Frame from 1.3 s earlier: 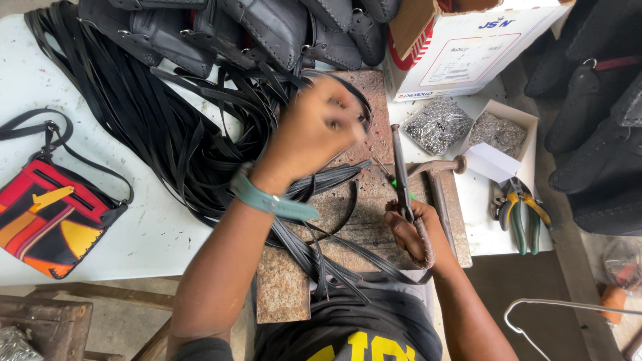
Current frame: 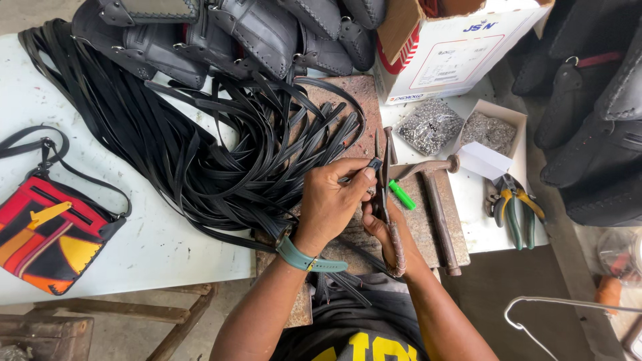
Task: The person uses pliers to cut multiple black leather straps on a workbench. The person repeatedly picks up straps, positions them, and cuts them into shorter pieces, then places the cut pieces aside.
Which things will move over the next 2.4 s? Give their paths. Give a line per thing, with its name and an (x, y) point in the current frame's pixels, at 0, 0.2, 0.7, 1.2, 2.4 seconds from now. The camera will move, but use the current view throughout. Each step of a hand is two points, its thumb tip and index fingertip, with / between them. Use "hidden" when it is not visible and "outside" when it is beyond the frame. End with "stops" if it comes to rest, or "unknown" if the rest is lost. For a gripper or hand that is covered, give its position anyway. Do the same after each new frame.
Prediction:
large metal scissors with wrapped handles: (384, 203) (384, 204) (389, 208) (398, 212) (474, 197)
black leather strap: (369, 166) (369, 169) (369, 173) (362, 175) (344, 173)
left hand: (370, 172)/(373, 163) (372, 174)/(374, 165) (366, 176)/(367, 169) (362, 183)/(361, 183) (369, 250)/(368, 248)
right hand: (362, 216)/(363, 206) (366, 217)/(366, 217) (373, 227)/(379, 223) (390, 238)/(395, 228) (447, 205)/(446, 212)

